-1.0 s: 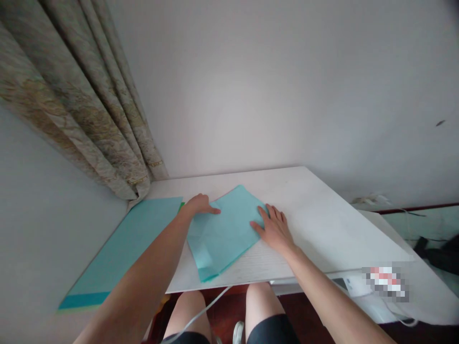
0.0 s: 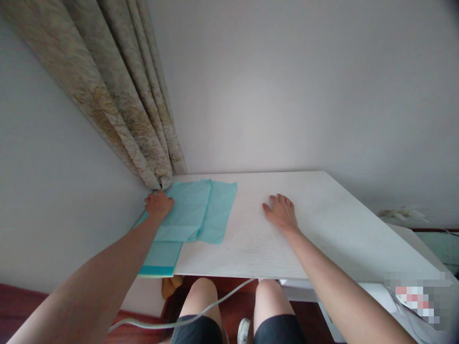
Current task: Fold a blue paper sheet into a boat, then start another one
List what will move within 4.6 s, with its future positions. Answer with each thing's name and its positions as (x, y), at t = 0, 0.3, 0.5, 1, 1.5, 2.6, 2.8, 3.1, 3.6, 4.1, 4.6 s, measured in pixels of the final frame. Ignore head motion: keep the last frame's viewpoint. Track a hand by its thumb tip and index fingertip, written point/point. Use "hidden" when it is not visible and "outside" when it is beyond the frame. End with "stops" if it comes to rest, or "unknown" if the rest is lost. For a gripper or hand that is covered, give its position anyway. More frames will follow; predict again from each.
single light blue paper sheet: (218, 212) (217, 214) (216, 212) (221, 213) (214, 212) (248, 197) (245, 196) (245, 196) (243, 205) (243, 207) (246, 213)
left hand: (172, 198)/(166, 194) (229, 205)/(217, 196) (230, 201)/(220, 196) (228, 197)/(227, 193) (218, 194)/(217, 188) (231, 190)/(231, 191) (228, 187)/(227, 189) (225, 189)/(226, 186) (221, 189)/(223, 187) (219, 188)/(223, 189) (226, 195)/(231, 192)
right hand: (266, 204)/(271, 198) (267, 205)/(271, 198) (268, 205)/(270, 199) (247, 202)/(246, 200) (226, 202)/(221, 197) (265, 190)/(265, 190) (263, 193)/(262, 189) (262, 193)/(261, 190) (263, 193)/(262, 190) (268, 192)/(262, 191) (263, 197)/(258, 195)

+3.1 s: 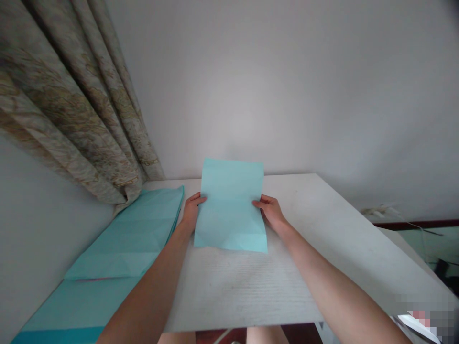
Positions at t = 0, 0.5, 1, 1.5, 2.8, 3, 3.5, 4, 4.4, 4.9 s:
single light blue paper sheet: (232, 205) (230, 218) (229, 220) (233, 226) (232, 221) (232, 221) (245, 213) stops
left hand: (208, 199)/(210, 194) (202, 199)/(205, 196) (200, 198)/(205, 198) (209, 206)/(216, 202) (229, 218)/(229, 203) (224, 219)/(231, 206) (225, 220)/(231, 207) (222, 218)/(237, 208) (227, 217)/(235, 211) (227, 217)/(234, 210)
right hand: (252, 203)/(251, 198) (253, 202)/(252, 198) (259, 201)/(251, 199) (253, 206)/(248, 204) (238, 213)/(243, 200) (229, 221)/(231, 205) (234, 217)/(236, 203) (225, 227)/(231, 205) (235, 214)/(246, 199) (235, 216)/(240, 200)

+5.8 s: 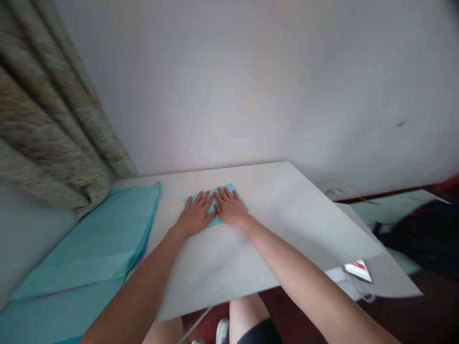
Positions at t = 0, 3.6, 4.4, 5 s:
right hand: (216, 206)/(215, 194) (249, 182)/(246, 163) (212, 205)/(213, 191) (214, 203)/(221, 188)

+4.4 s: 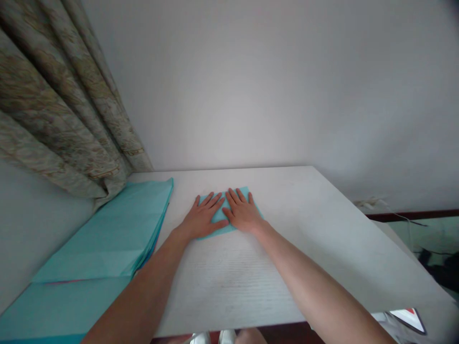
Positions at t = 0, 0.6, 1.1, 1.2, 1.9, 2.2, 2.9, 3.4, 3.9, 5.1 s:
single light blue paper sheet: (226, 211) (224, 211) (228, 211) (230, 210) (223, 211) (224, 212) (219, 211) (217, 211) (217, 212) (225, 222)
left hand: (227, 223)/(226, 199) (221, 216)/(219, 195) (227, 219)/(229, 200) stops
right hand: (224, 210)/(225, 194) (226, 207)/(235, 191) (233, 201)/(240, 188) (235, 201)/(240, 188) (234, 201)/(238, 188) (235, 200)/(238, 188) (232, 207)/(222, 197) (223, 215)/(219, 198) (233, 210)/(222, 196) (236, 201)/(239, 187)

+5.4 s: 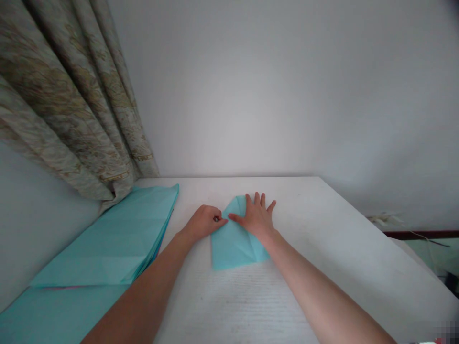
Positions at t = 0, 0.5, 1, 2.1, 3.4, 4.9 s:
single light blue paper sheet: (237, 235) (246, 236) (245, 237) (244, 241) (239, 248) (228, 241)
left hand: (227, 220)/(220, 225) (231, 229)/(230, 216) (230, 229)/(231, 206) (227, 228)/(225, 200) (226, 222)/(230, 214) (220, 213)/(221, 217)
right hand: (230, 214)/(247, 195) (233, 212)/(249, 195) (233, 221)/(227, 198) (228, 228)/(242, 193) (227, 221)/(231, 207) (245, 204)/(240, 207)

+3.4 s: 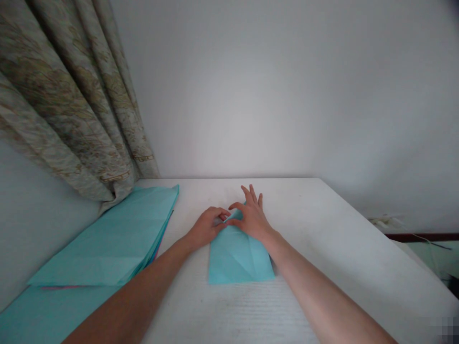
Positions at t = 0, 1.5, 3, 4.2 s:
single light blue paper sheet: (239, 249) (228, 243) (241, 228) (227, 255)
left hand: (227, 223)/(230, 215) (221, 214)/(221, 218) (224, 215)/(223, 222) (224, 214)/(225, 219)
right hand: (228, 222)/(231, 208) (245, 205)/(241, 208) (241, 204)/(242, 205) (223, 225)/(225, 225)

